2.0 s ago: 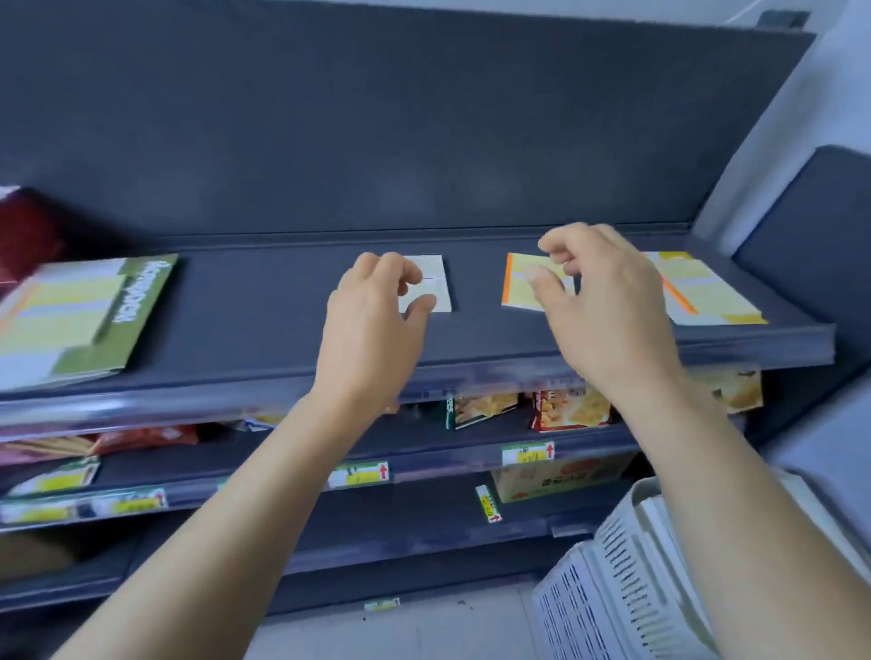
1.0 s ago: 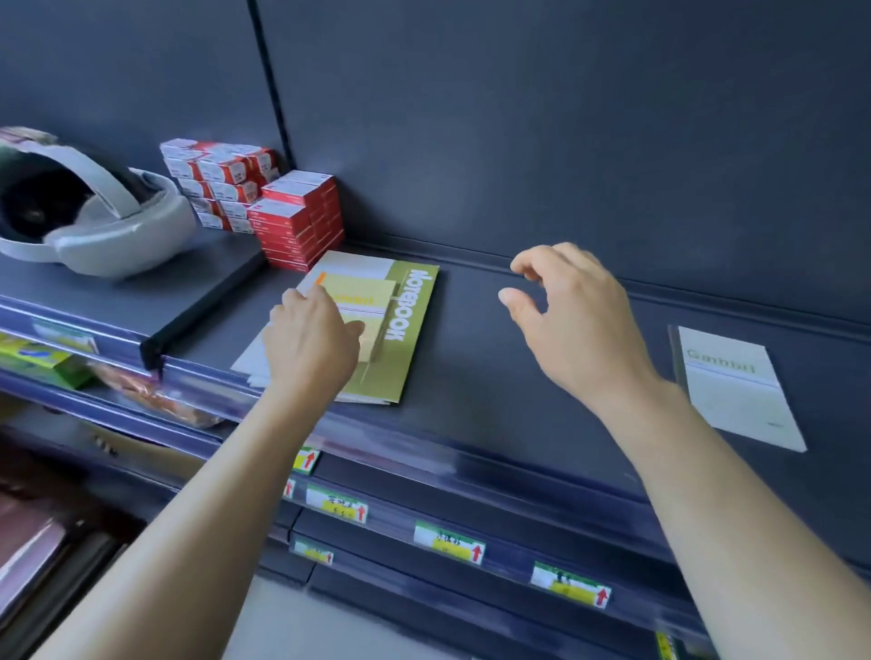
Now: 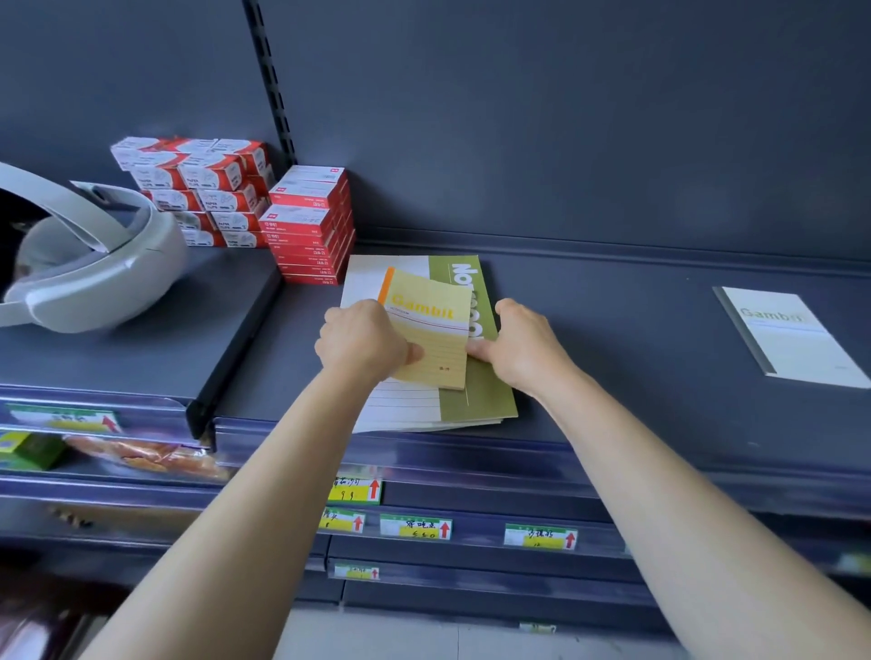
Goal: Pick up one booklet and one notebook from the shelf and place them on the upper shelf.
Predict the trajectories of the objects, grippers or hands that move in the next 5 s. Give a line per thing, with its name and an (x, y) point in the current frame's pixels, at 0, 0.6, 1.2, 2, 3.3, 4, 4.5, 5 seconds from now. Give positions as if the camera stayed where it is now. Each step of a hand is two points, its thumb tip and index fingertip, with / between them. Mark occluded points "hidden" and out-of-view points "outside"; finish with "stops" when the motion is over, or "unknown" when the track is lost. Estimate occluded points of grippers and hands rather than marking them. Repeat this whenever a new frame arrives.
yellow Gambit booklet: (423, 328) (454, 252) outside hidden hidden hidden hidden hidden
green and white notebook: (433, 354) (517, 282) outside hidden hidden hidden hidden hidden
left hand: (417, 347)/(377, 333) (415, 263)/(413, 260) outside unknown
right hand: (464, 340)/(488, 322) (602, 288)/(584, 271) outside unknown

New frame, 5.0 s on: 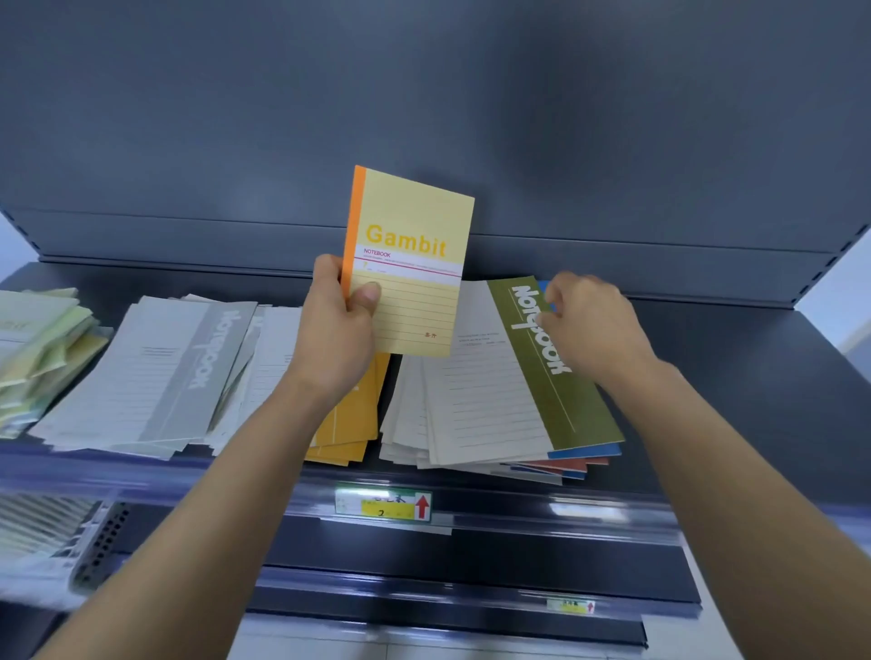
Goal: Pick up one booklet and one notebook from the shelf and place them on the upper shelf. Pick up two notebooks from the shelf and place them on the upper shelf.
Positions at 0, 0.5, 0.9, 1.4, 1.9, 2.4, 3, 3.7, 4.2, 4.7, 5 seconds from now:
yellow Gambit booklet: (406, 261) (236, 249) (16, 302) outside outside stops
green and white notebook: (509, 370) (476, 390) stops
left hand: (366, 276)/(363, 272) (195, 262)/(190, 260) outside outside outside unknown
right hand: (545, 308)/(554, 303) (314, 234)/(329, 209) (96, 232)/(110, 209) outside outside outside unknown

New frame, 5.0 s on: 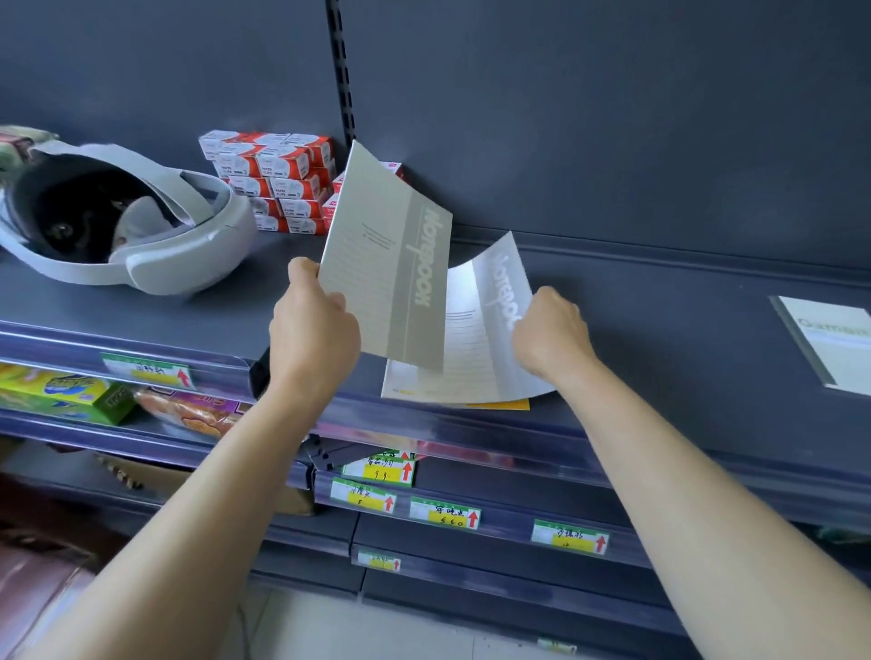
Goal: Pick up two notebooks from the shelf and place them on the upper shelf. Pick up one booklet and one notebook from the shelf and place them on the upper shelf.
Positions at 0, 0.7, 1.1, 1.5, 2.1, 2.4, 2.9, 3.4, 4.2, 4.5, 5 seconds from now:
grey notebook: (388, 259) (823, 214) outside outside hidden hidden hidden hidden hidden hidden hidden
grey notebook: (474, 327) outside outside hidden hidden hidden hidden hidden hidden hidden hidden
left hand: (322, 299)/(325, 282) (733, 264)/(768, 240) outside outside unknown
right hand: (526, 327)/(530, 314) outside outside unknown

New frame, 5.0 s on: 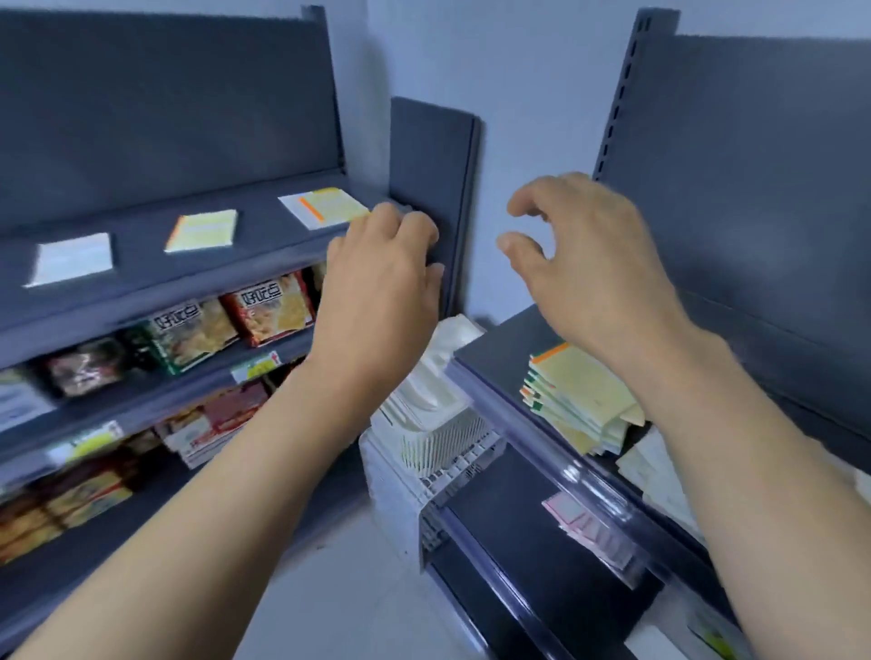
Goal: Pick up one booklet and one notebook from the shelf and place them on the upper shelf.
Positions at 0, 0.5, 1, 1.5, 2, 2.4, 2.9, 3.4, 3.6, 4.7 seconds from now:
left hand: (427, 265)/(420, 244) outside outside outside outside outside outside outside outside outside
right hand: (506, 226)/(509, 201) (63, 190)/(70, 169) outside outside outside outside outside outside outside outside

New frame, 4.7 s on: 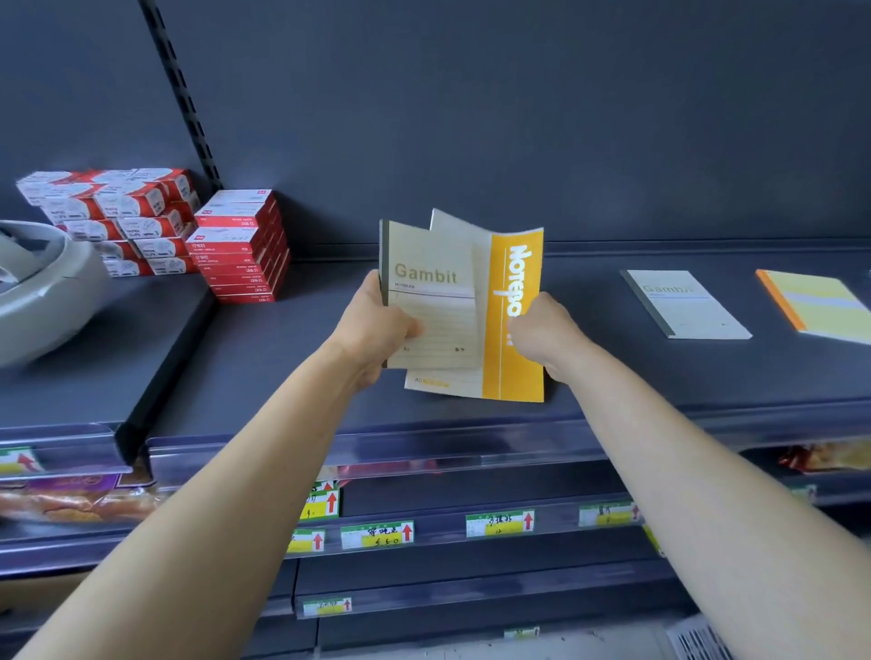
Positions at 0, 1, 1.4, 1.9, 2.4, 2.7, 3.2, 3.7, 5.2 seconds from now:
grey Gambit booklet: (429, 295) (843, 208) outside hidden hidden hidden hidden hidden hidden
yellow and white notebook: (483, 313) outside outside hidden hidden hidden hidden hidden hidden
left hand: (415, 330)/(417, 284) (817, 224)/(824, 201) outside unknown
right hand: (516, 324)/(518, 312) outside outside unknown

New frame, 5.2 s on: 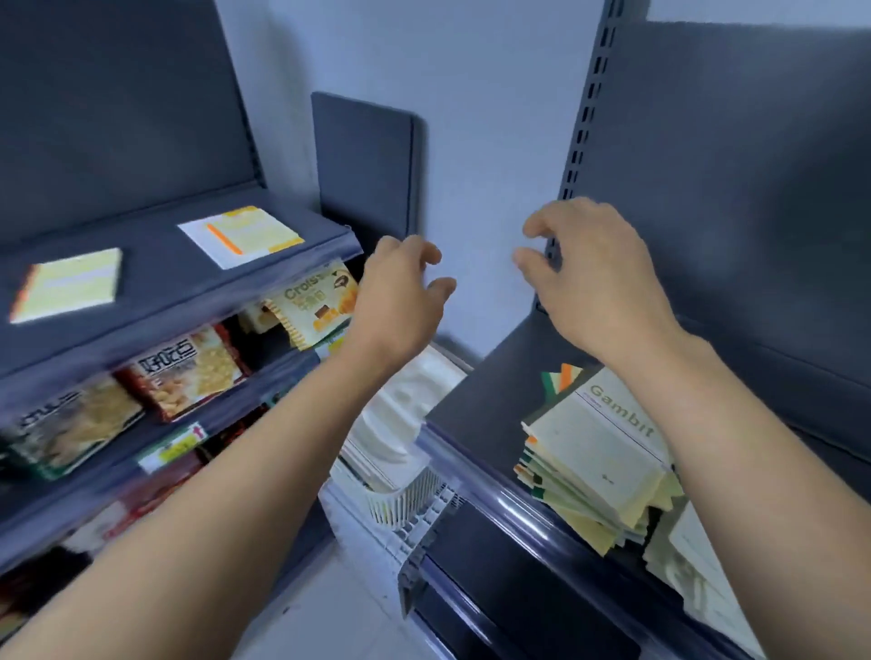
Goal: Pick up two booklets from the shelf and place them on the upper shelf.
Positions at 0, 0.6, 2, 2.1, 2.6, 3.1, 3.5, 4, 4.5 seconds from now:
grey Gambit booklet: outside outside outside outside outside outside (163, 267) (502, 361) (562, 341)
yellow Gambit booklet: (67, 284) (67, 284) (64, 289) (65, 287) (40, 254) (41, 239) (210, 312) (651, 492) (735, 417)
left hand: (447, 274)/(438, 254) outside outside outside outside outside (98, 281)/(91, 272) (438, 364)/(432, 351) (521, 354)/(512, 338)
right hand: (522, 239)/(524, 218) (69, 205)/(91, 195) (49, 307)/(108, 264) (67, 299)/(101, 273) (68, 241)/(65, 244) (93, 237)/(81, 223) (276, 327)/(275, 299) (760, 543)/(791, 480) (822, 431)/(823, 390)

